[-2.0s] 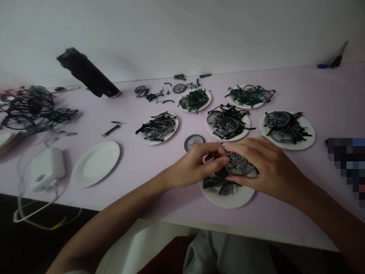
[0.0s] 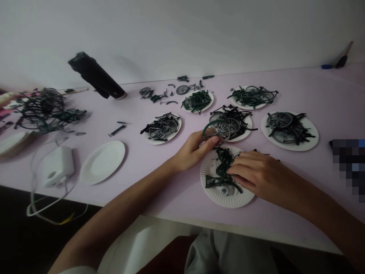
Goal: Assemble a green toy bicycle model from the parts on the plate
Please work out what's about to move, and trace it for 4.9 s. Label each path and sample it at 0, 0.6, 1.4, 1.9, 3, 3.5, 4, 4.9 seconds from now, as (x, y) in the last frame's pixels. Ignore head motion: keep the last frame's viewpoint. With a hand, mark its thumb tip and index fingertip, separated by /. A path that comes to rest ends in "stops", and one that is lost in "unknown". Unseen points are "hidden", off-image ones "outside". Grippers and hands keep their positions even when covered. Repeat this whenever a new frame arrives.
spoked toy bicycle wheel: (217, 134) (218, 136) (218, 136) (219, 136) (227, 145) (224, 154) (225, 156) (225, 157)
left hand: (221, 138)/(217, 146) (221, 140)/(223, 144) (220, 140)/(223, 144) (221, 141)/(224, 143) (227, 154)/(224, 137) (228, 161)/(236, 142) (229, 165)/(240, 143) (230, 167)/(242, 147)
right hand: (237, 174)/(232, 180) (230, 181)/(219, 180) (233, 173)/(227, 174) (240, 161)/(234, 160) (241, 151)/(243, 145) (240, 154)/(239, 148) (241, 153)/(232, 151) (240, 153)/(247, 149)

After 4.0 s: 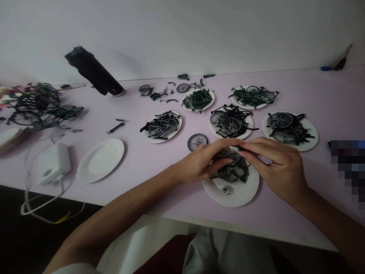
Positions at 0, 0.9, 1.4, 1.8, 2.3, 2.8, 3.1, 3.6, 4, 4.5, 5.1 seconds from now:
left hand: (230, 164)/(242, 143) (232, 166)/(244, 147) (231, 162)/(236, 141) (232, 161)/(237, 141) (232, 162)/(236, 143) (232, 161)/(234, 143) (234, 169)/(235, 142) (235, 180)/(240, 139) (235, 179)/(239, 141) (235, 179)/(239, 144) (237, 180)/(238, 140)
right hand: (243, 152)/(234, 150) (241, 152)/(249, 149) (237, 156)/(236, 150) (237, 155)/(237, 149) (238, 157)/(236, 150) (237, 156)/(236, 153) (239, 154)/(237, 151) (241, 151)/(238, 149) (240, 152)/(238, 150) (240, 153)/(237, 151) (240, 152)/(235, 148)

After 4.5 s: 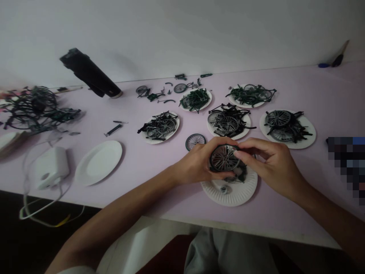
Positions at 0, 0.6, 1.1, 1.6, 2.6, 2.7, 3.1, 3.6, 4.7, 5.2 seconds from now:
spoked toy bicycle wheel: (224, 158) (226, 155) (225, 161) (205, 134) (203, 134) (203, 133) (204, 133) (216, 152) (219, 155) (219, 156)
left hand: (233, 179)/(236, 143) (234, 179)/(234, 140) (235, 181)/(237, 148) (218, 147)/(206, 118) (214, 143)/(208, 121) (214, 143)/(207, 121) (215, 143)/(208, 120) (231, 168)/(226, 137) (234, 174)/(230, 140) (234, 177)/(230, 141)
right hand: (237, 153)/(234, 151) (238, 151)/(232, 147) (236, 154)/(230, 151) (235, 166)/(227, 161) (238, 163)/(231, 157) (237, 164)/(231, 160) (239, 161)/(230, 158) (239, 152)/(236, 143) (233, 158)/(235, 157) (231, 162)/(236, 161)

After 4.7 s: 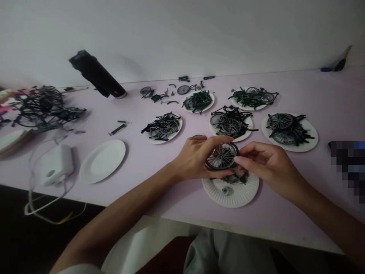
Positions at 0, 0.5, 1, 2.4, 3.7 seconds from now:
spoked toy bicycle wheel: (221, 156) (222, 157) (224, 159) (222, 159) (223, 168)
left hand: (236, 175)/(233, 141) (236, 178)/(233, 143) (236, 178)/(238, 148) (234, 177)/(234, 145) (234, 193)/(236, 157)
right hand: (235, 159)/(237, 158) (234, 163)/(238, 162) (232, 163)/(238, 165) (232, 165)/(236, 166) (237, 175)/(235, 173)

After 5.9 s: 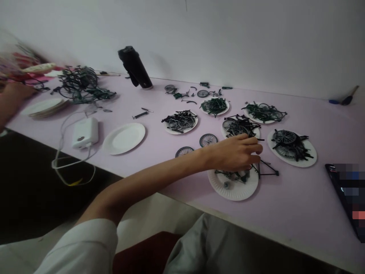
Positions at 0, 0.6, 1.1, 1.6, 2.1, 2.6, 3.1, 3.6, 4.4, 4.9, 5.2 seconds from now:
green toy bicycle frame: (263, 167) (252, 149) (257, 151) (268, 144) (258, 148) (254, 151) (257, 153) (258, 158) (255, 161) stops
left hand: (253, 163)/(255, 159) (246, 146)/(248, 146) (240, 151)/(235, 152) (248, 181)/(247, 183) (249, 176)/(247, 179) (236, 144)/(245, 141) (243, 140)/(248, 138) (246, 146)/(253, 144) (246, 149)/(254, 148) stops

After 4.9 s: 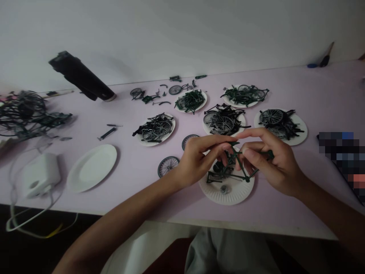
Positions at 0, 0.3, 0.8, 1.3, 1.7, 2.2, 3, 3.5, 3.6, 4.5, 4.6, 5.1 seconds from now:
green toy bicycle frame: (242, 161) (242, 161) (243, 161) (242, 160) (243, 160) (241, 148) (249, 139) (249, 140) (250, 139) (248, 141) (249, 141) (235, 145)
left hand: (229, 147)/(239, 140) (230, 147)/(239, 141) (228, 149)/(239, 140) (237, 163)/(244, 141) (236, 162)/(245, 143) (234, 153)/(228, 138) (224, 152)/(225, 144) (219, 159)/(219, 160) (218, 159)/(219, 160) (221, 157)/(229, 156) (220, 151)/(226, 155) (224, 147)/(228, 142)
right hand: (244, 151)/(236, 138) (246, 150)/(237, 138) (246, 150)/(237, 137) (245, 147)/(239, 137) (245, 146)/(240, 139) (245, 145)/(237, 132) (253, 133)/(260, 123) (255, 130)/(250, 120) (257, 130)/(252, 120) (254, 133)/(251, 125) (254, 131)/(251, 123) (239, 143)/(235, 135)

